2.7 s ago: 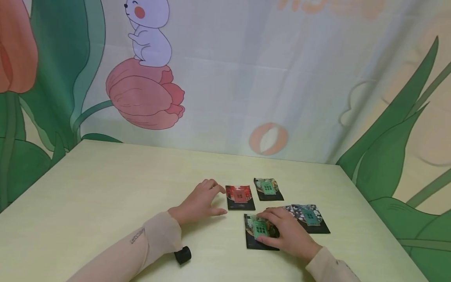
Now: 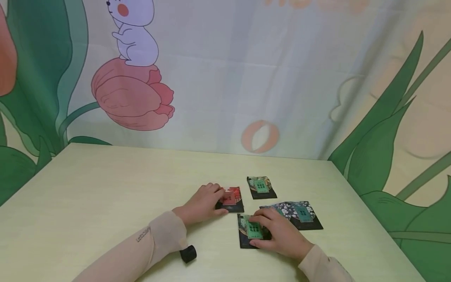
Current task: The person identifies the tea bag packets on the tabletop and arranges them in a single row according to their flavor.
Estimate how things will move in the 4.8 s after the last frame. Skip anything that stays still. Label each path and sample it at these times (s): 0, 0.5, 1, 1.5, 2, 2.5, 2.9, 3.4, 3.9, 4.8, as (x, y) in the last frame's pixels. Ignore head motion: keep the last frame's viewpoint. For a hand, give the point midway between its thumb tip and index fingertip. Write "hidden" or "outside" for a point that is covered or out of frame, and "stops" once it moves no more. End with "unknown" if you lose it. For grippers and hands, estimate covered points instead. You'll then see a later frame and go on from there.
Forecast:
red tea bag packet: (230, 200) (225, 202) (220, 204) (214, 206) (208, 206) (201, 210) (196, 211) (191, 215) (186, 218) (185, 219)
left hand: (227, 198) (223, 200) (219, 202) (213, 204) (207, 206) (200, 209) (196, 211) (190, 215) (186, 217) (185, 220)

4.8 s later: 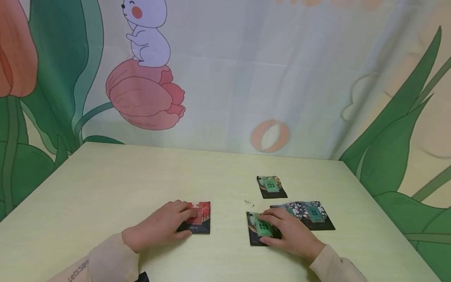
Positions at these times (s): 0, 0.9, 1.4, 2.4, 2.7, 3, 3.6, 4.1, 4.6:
green tea bag packet: (264, 229) (256, 223) (250, 220) (235, 218) (232, 218) (228, 218) stops
right hand: (255, 220) (248, 216) (243, 214) (230, 212) (226, 212) (223, 212) (222, 209) (241, 191) (256, 187)

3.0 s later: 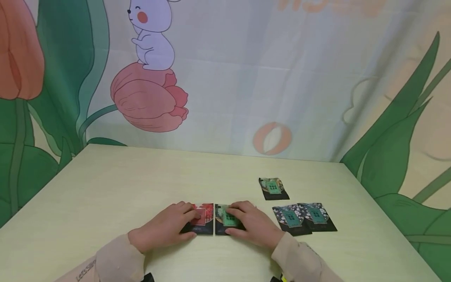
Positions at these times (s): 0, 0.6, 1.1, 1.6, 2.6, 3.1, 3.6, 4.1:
green tea bag packet: (273, 189) (273, 189) (273, 189) (272, 188) (269, 188) (262, 191) (255, 193) (252, 198)
right hand: (226, 213) (225, 211) (243, 193) (258, 189) (261, 188) (255, 190) (250, 193) (247, 197)

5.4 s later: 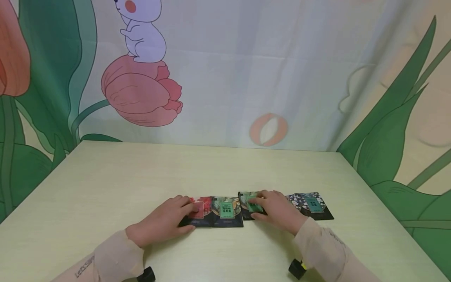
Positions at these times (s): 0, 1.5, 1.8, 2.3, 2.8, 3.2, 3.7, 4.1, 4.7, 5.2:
right hand: (249, 203) (253, 206) (263, 203) (278, 202) (280, 207) (279, 208) (276, 207) stops

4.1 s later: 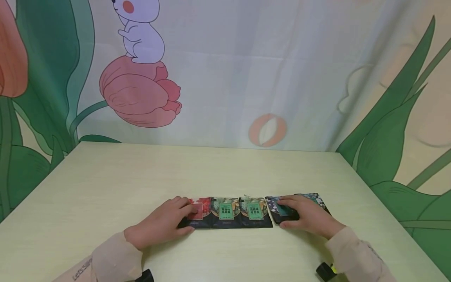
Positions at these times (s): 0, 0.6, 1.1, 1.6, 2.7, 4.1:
right hand: (274, 207) (274, 208) (276, 206) (288, 199) (297, 203) (296, 203)

